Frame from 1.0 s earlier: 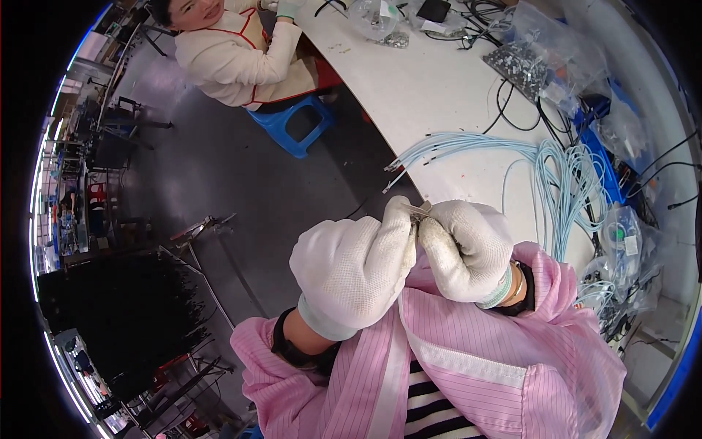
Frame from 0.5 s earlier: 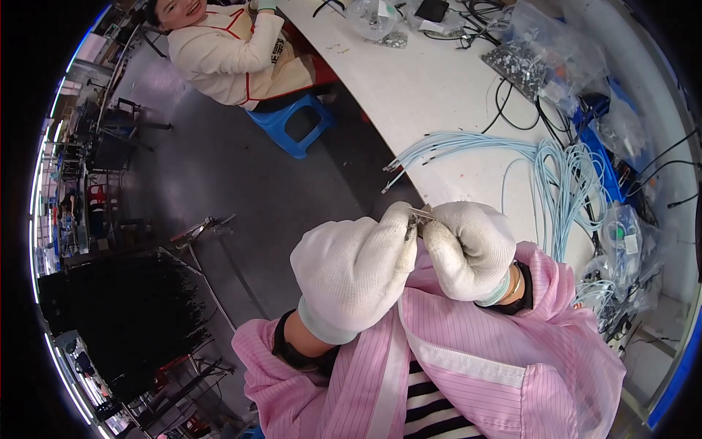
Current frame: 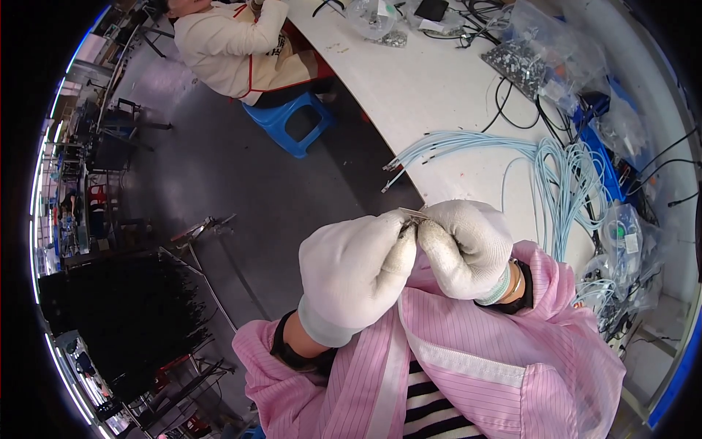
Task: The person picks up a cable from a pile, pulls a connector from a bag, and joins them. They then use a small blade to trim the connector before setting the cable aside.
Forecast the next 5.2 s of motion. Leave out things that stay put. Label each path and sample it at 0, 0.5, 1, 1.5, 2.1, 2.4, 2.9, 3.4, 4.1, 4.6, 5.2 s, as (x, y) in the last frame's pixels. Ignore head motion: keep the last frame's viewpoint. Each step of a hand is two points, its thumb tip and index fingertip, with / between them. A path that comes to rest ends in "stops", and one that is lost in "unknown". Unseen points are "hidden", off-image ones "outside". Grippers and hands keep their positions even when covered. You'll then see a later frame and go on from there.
black cable with metal connector: (414, 222) (410, 222) (412, 224) (413, 219) (406, 218) (410, 228) (410, 239) (406, 235) (408, 232) (416, 231) (384, 200)
small metal blade: (414, 213) (406, 216) (409, 220) (416, 223) (407, 220) (402, 234) (434, 187) (423, 209) (409, 234) (406, 237) (453, 165)
left hand: (405, 234)/(403, 220) (405, 239)/(401, 235) (407, 240)/(398, 244) (406, 233)/(409, 238) (398, 232)/(405, 242) (408, 239)/(402, 243) (398, 251)/(421, 253) (391, 251)/(412, 257) (387, 252)/(408, 261) (401, 250)/(414, 264) (376, 208)/(398, 210)
right hand: (426, 226)/(426, 232) (423, 229)/(426, 234) (423, 229)/(426, 237) (425, 229)/(434, 242) (418, 227)/(427, 238) (416, 240)/(425, 250) (432, 216)/(434, 222) (438, 223)/(439, 231) (424, 247)/(425, 252) (424, 246)/(433, 258) (457, 173)/(450, 180)

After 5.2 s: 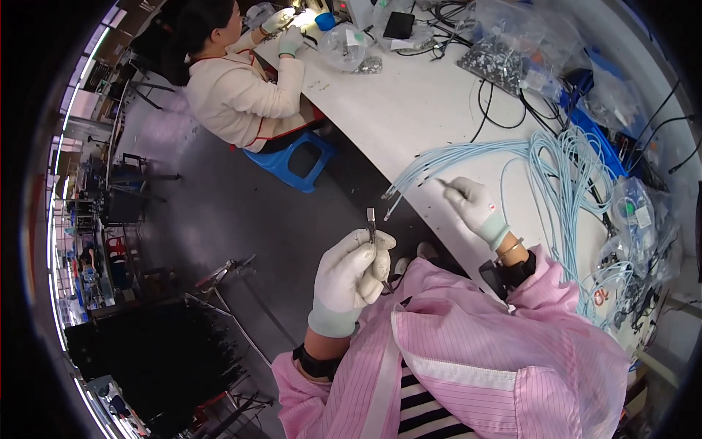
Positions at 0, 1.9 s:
black cable with metal connector: (373, 237) (375, 271)
small metal blade: (443, 183) (468, 170)
left hand: (366, 245)/(386, 244) (222, 205)/(228, 167)
right hand: (448, 192)/(443, 199) (434, 311)/(435, 309)

